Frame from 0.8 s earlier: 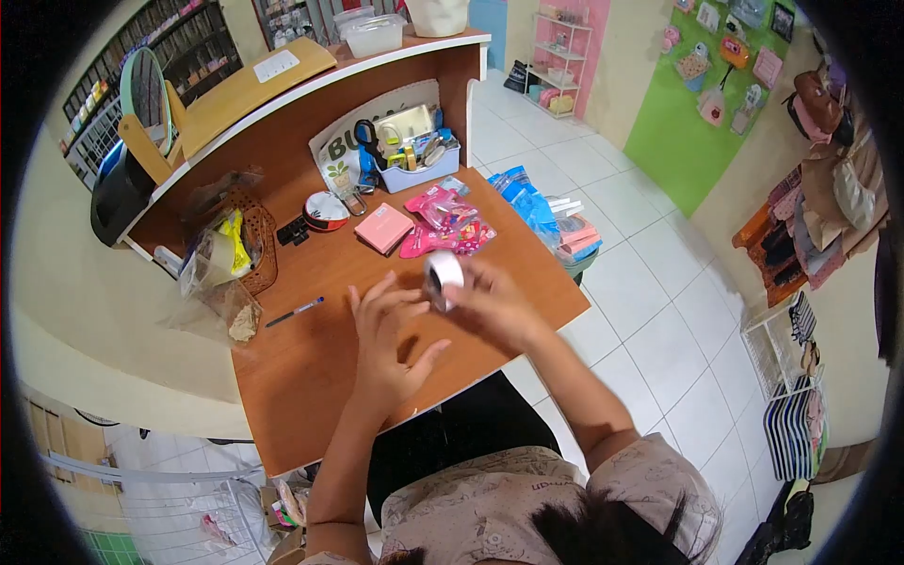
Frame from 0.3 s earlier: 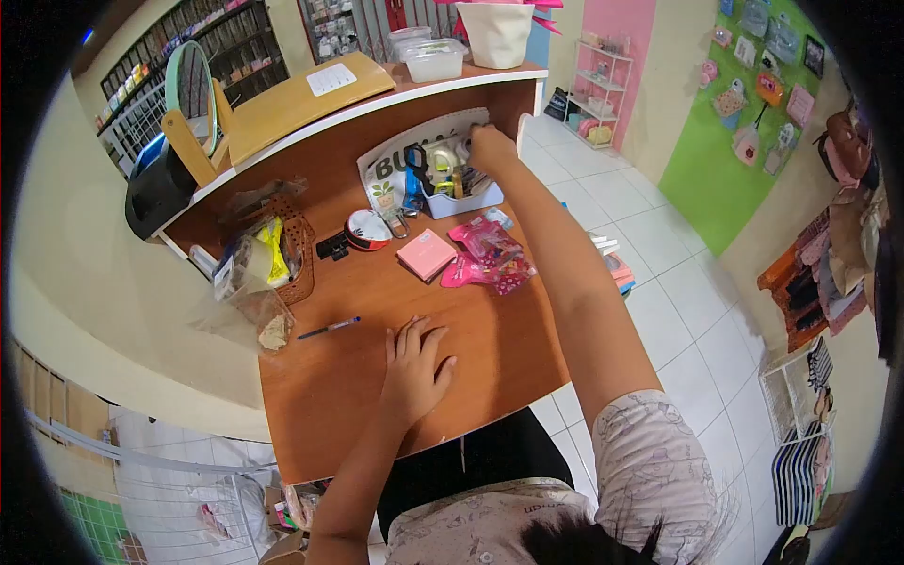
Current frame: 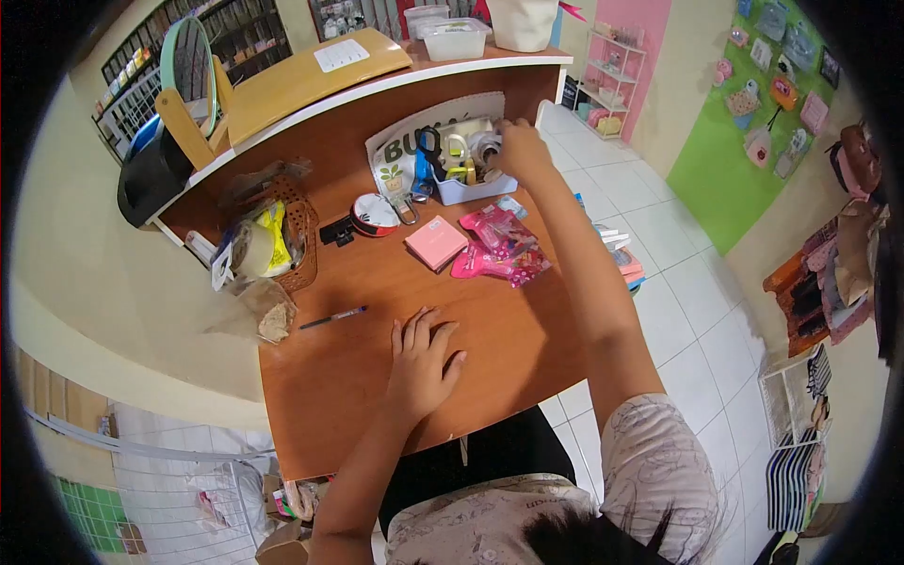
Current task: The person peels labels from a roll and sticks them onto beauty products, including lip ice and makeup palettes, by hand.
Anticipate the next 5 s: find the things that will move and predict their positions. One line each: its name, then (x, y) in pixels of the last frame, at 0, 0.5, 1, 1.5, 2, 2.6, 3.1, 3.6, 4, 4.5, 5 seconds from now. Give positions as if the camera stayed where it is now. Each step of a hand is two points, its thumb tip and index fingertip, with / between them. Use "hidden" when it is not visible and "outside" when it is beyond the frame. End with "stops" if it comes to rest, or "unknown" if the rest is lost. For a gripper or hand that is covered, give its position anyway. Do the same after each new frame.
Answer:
small pink box: (436, 242) (436, 242) (445, 235) (422, 236) (344, 187) (342, 200) (330, 205) stops
bunch of pink product packets: (500, 246) (499, 252) (521, 235) (512, 253) (510, 254) (510, 255) (508, 254) (404, 193) (335, 256) stops
small black plastic tool: (336, 232) (336, 232) (336, 232) (336, 232) (336, 232) (336, 232) (355, 249) (379, 271) (391, 312) (342, 287) (285, 352)
left hand: (460, 356)/(452, 326) (496, 302)/(484, 289) (461, 257)/(449, 229) (420, 273)/(409, 218) (334, 193)/(339, 165) (336, 195)/(339, 179) (342, 232)/(343, 220) (376, 302)/(383, 284) (389, 341)/(403, 312) (343, 323)/(354, 294) (280, 379)/(285, 352)
right hand: (494, 155)/(502, 135) (512, 245)/(520, 232) (526, 241)/(525, 223) (516, 257)/(515, 238) (514, 259)/(516, 239) (515, 260)/(517, 238) (512, 258)/(512, 240) (405, 200)/(419, 174) (337, 253)/(357, 234) (373, 228)/(387, 224) (350, 327)/(344, 317)

